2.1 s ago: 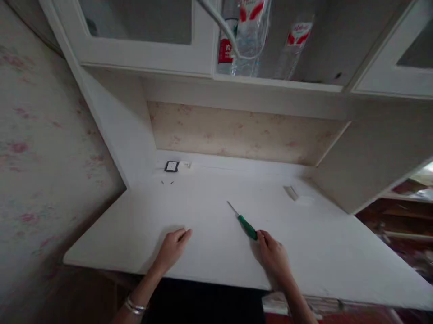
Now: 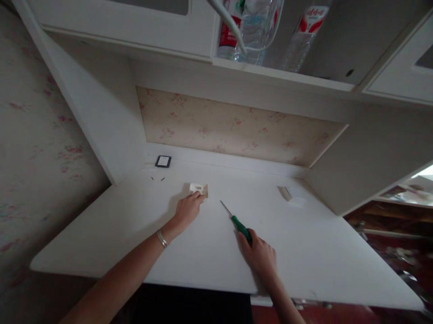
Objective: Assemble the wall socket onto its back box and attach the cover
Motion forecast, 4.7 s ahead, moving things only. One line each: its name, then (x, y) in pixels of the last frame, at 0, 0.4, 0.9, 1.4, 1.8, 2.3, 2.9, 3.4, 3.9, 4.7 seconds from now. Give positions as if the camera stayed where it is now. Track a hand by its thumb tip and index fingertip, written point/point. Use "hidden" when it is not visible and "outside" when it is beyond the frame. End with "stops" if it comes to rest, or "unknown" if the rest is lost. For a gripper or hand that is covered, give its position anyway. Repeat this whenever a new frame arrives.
white plastic back box: (199, 190) (199, 214) (200, 216) (200, 216) (200, 216) (200, 216) (200, 216) (200, 216) (200, 216) (198, 225)
dark-framed wall socket: (163, 161) (163, 161) (163, 161) (163, 161) (163, 161) (163, 161) (164, 161) (165, 160) (183, 183) (200, 214)
left hand: (200, 199)/(205, 197) (200, 229)/(206, 227) (188, 219)/(182, 224) (166, 231)/(155, 244) (166, 230)/(154, 244) (161, 191)/(155, 199) (164, 165)/(159, 169) (164, 165)/(161, 167) (176, 189)/(175, 192) unknown
right hand: (242, 236)/(246, 234) (243, 237)/(249, 235) (244, 237)/(249, 233) (247, 237)/(249, 234) (247, 238)/(248, 235) (249, 237)/(248, 235) (251, 236)/(248, 235) (251, 235)/(248, 234) (248, 239)/(244, 235) (210, 228)/(211, 213)

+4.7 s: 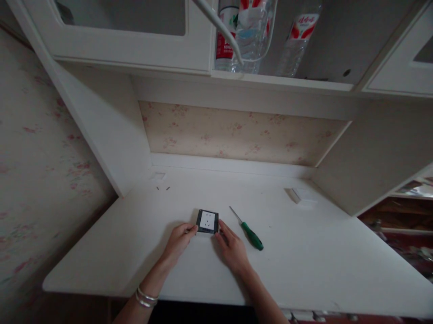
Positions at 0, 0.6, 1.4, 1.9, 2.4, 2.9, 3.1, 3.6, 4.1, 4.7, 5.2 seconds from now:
right hand: (219, 235)/(218, 220) (219, 235)/(218, 221) (218, 236)/(216, 222) (215, 238)/(214, 223) (216, 238)/(211, 230) (216, 239)/(211, 230) (215, 239)/(212, 228) (216, 240)/(217, 222) stops

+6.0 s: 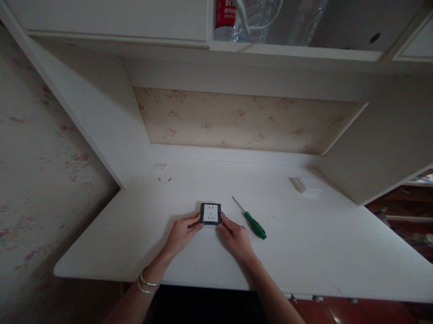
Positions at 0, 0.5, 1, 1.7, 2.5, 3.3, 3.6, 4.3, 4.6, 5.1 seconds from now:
white plastic back box: (210, 225) (217, 235) (220, 240) stops
dark-framed wall socket: (210, 213) (217, 223) (220, 226) stops
small metal screw: (160, 179) (160, 179) (160, 179) (160, 179) (160, 180) (211, 213) (212, 218) hidden hidden hidden
left hand: (202, 225)/(203, 214) (208, 235)/(209, 223) (210, 238)/(212, 226) (194, 218)/(197, 213) (161, 180)/(160, 180) (210, 216)/(210, 210) (211, 219)/(212, 213) (212, 223)/(215, 221) stops
right hand: (222, 227)/(220, 213) (229, 236)/(226, 223) (233, 241)/(230, 228) (234, 241)/(232, 226) (237, 237)/(232, 225) stops

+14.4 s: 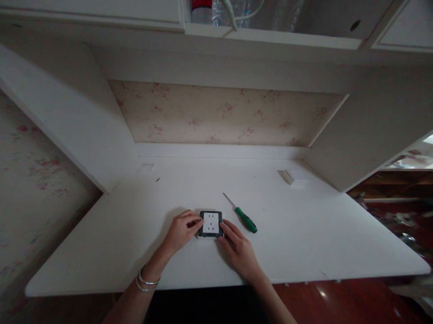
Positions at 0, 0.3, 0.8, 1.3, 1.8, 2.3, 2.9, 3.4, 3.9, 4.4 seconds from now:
left hand: (202, 221)/(204, 222) (201, 222)/(205, 222) (202, 222)/(205, 222) (204, 222)/(204, 224) (202, 223)/(205, 223) (202, 221)/(202, 223) (200, 217)/(201, 219) stops

